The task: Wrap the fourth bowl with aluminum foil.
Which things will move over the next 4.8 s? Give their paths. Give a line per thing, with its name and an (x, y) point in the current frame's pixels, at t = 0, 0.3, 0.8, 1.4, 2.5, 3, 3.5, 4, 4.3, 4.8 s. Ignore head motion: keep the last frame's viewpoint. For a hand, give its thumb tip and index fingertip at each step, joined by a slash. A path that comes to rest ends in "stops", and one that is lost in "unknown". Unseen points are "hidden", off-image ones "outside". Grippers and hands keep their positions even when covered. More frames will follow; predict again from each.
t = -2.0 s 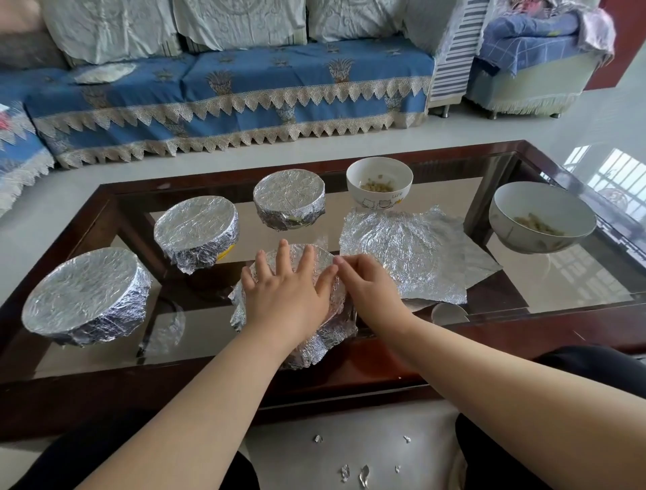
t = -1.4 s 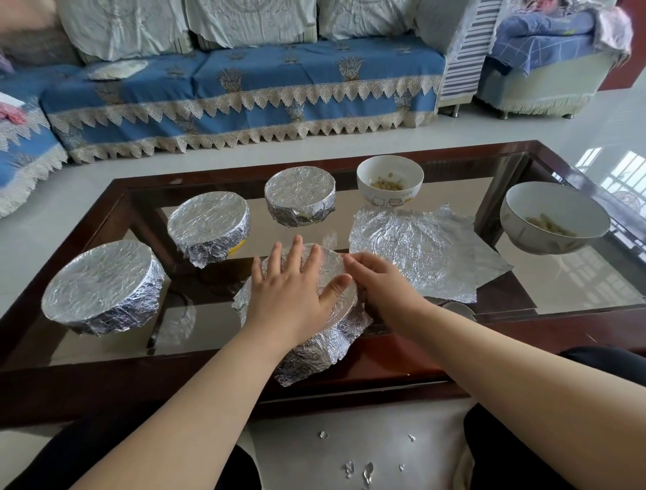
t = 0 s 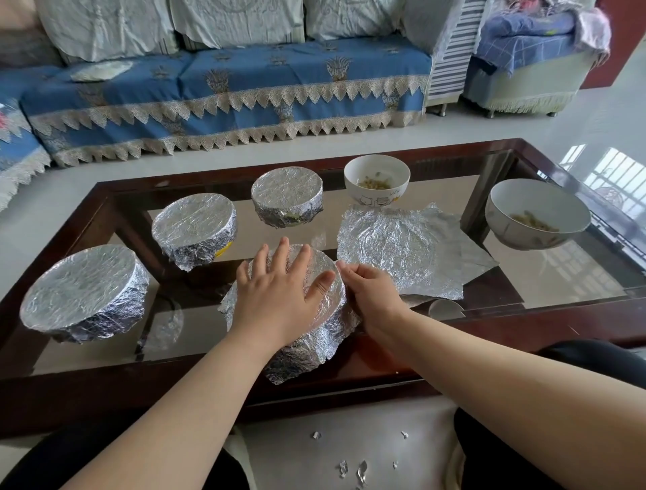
left hand: (330, 274)/(307, 239) (331, 274)/(307, 239) (327, 267)/(303, 239) (348, 306)/(331, 247) (350, 308)/(325, 248) (350, 306)/(324, 246) (350, 305)/(323, 247) (346, 284)/(310, 241) (332, 315)/(305, 249) (325, 331)/(294, 252)
right hand: (335, 262)/(341, 279) (333, 267)/(331, 270) (346, 263)/(341, 255) (332, 265)/(330, 265) (338, 273)/(335, 289) (342, 274)/(347, 295) (341, 282)/(332, 280) (337, 269)/(342, 293) (330, 271)/(332, 289) (338, 270)/(340, 296)

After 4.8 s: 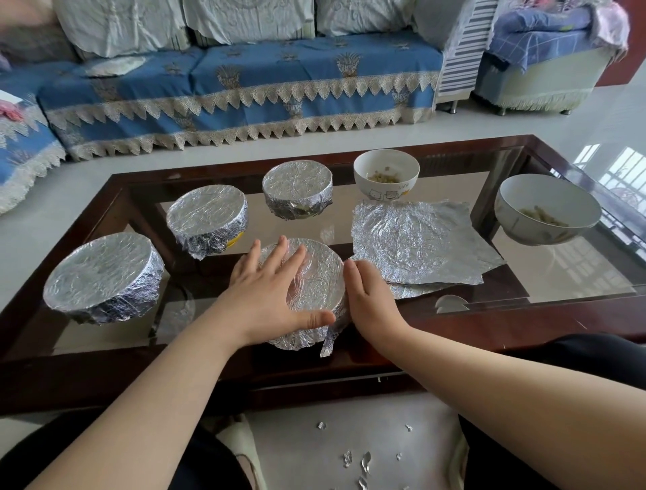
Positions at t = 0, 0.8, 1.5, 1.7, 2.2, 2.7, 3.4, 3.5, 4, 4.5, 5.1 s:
left hand: (334, 316)/(304, 242) (333, 314)/(303, 244) (334, 314)/(304, 245) (334, 315)/(304, 245) (344, 296)/(297, 240) (341, 269)/(300, 221) (350, 297)/(318, 241) (349, 297)/(318, 240) (348, 297)/(317, 241) (349, 296)/(319, 241) (350, 291)/(316, 240)
right hand: (346, 260)/(348, 286) (333, 266)/(331, 274) (340, 288)/(329, 284) (347, 287)/(334, 288) (356, 244)/(352, 248) (342, 244)/(331, 239) (348, 250)/(349, 268) (349, 251)/(350, 269) (348, 254)/(344, 268) (342, 267)/(331, 266) (357, 258)/(339, 250)

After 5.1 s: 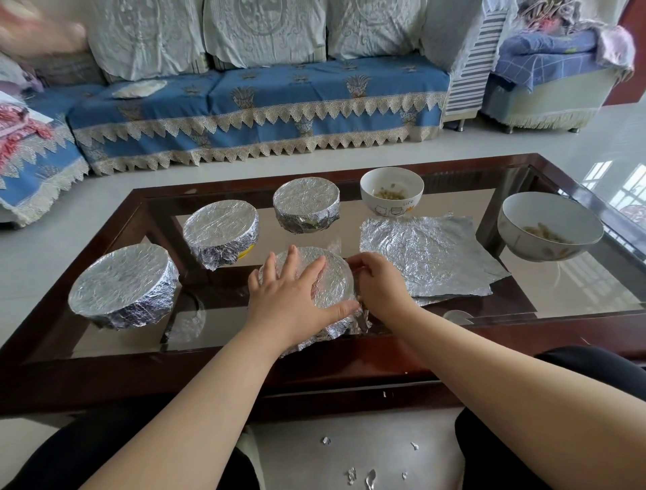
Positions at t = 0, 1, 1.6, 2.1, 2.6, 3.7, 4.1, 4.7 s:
left hand: (354, 302)/(323, 253) (357, 297)/(320, 253) (357, 296)/(319, 253) (356, 295)/(318, 254) (356, 294)/(319, 254) (356, 292)/(316, 253) (355, 287)/(314, 252) (354, 285)/(313, 252)
right hand: (363, 271)/(345, 263) (347, 280)/(340, 276) (350, 283)/(346, 289) (350, 274)/(349, 291) (348, 279)/(344, 288) (359, 294)/(352, 287) (363, 286)/(345, 257) (359, 289)/(341, 269)

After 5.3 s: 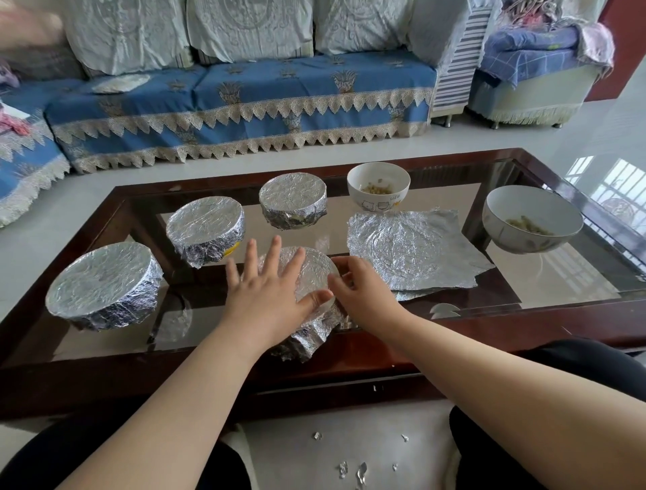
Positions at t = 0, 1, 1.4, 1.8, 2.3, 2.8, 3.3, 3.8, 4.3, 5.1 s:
left hand: (329, 289)/(301, 242) (341, 302)/(315, 251) (339, 301)/(315, 251) (339, 300)/(316, 250) (338, 297)/(312, 249) (338, 296)/(310, 248) (337, 286)/(305, 246) (319, 260)/(295, 242) (328, 299)/(310, 248) (330, 297)/(310, 249)
right hand: (327, 271)/(330, 259) (342, 272)/(337, 278) (339, 286)/(330, 282) (336, 280)/(334, 280) (345, 286)/(341, 262) (343, 289)/(324, 271) (341, 296)/(329, 282) (321, 263)/(321, 270) (319, 265)/(324, 274) (326, 266)/(329, 282)

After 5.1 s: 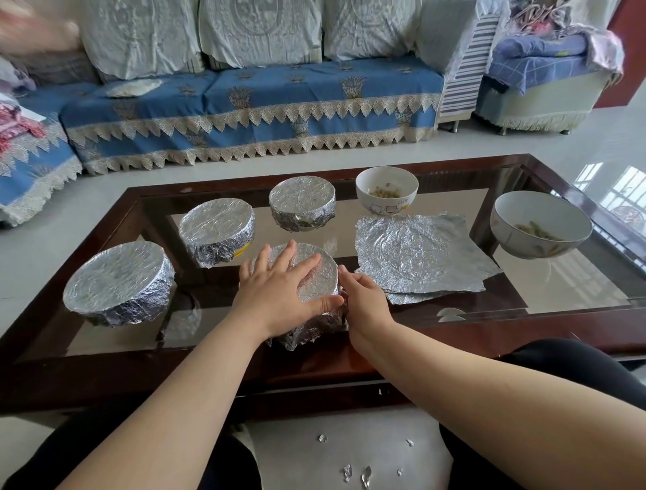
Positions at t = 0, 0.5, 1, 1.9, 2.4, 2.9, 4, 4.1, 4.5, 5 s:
left hand: (340, 298)/(320, 251) (339, 297)/(320, 250) (339, 297)/(318, 249) (351, 303)/(334, 252) (350, 302)/(333, 251) (349, 299)/(332, 251) (350, 294)/(328, 248) (347, 283)/(322, 245) (322, 266)/(317, 246) (324, 268)/(317, 247)
right hand: (334, 268)/(338, 283) (335, 270)/(334, 278) (336, 275)/(336, 272) (341, 255)/(333, 261) (345, 264)/(340, 274) (345, 265)/(350, 287) (357, 282)/(341, 275) (353, 280)/(333, 272) (339, 278)/(334, 275) (343, 273)/(340, 281)

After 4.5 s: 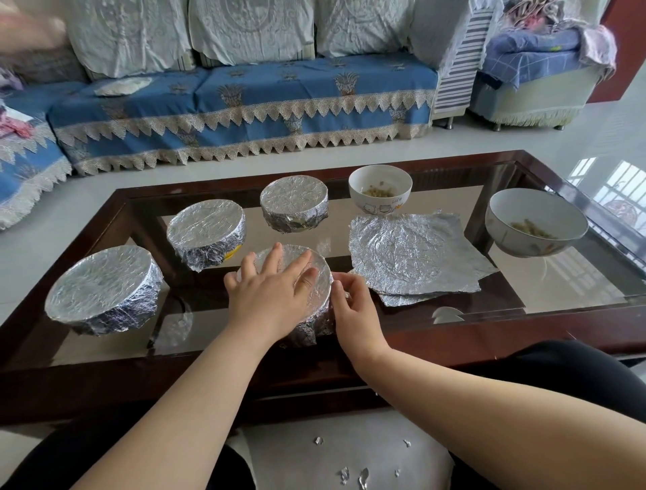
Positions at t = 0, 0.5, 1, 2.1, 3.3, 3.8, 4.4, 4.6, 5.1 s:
left hand: (314, 269)/(309, 248) (316, 271)/(309, 248) (316, 271)/(307, 247) (317, 268)/(303, 246) (329, 293)/(309, 248) (328, 292)/(308, 246) (329, 292)/(308, 247) (329, 290)/(307, 246) (318, 269)/(295, 243)
right hand: (332, 281)/(327, 278) (336, 276)/(333, 283) (333, 275)/(324, 277) (330, 276)/(328, 277) (327, 265)/(318, 277) (334, 274)/(331, 292) (325, 279)/(321, 279) stops

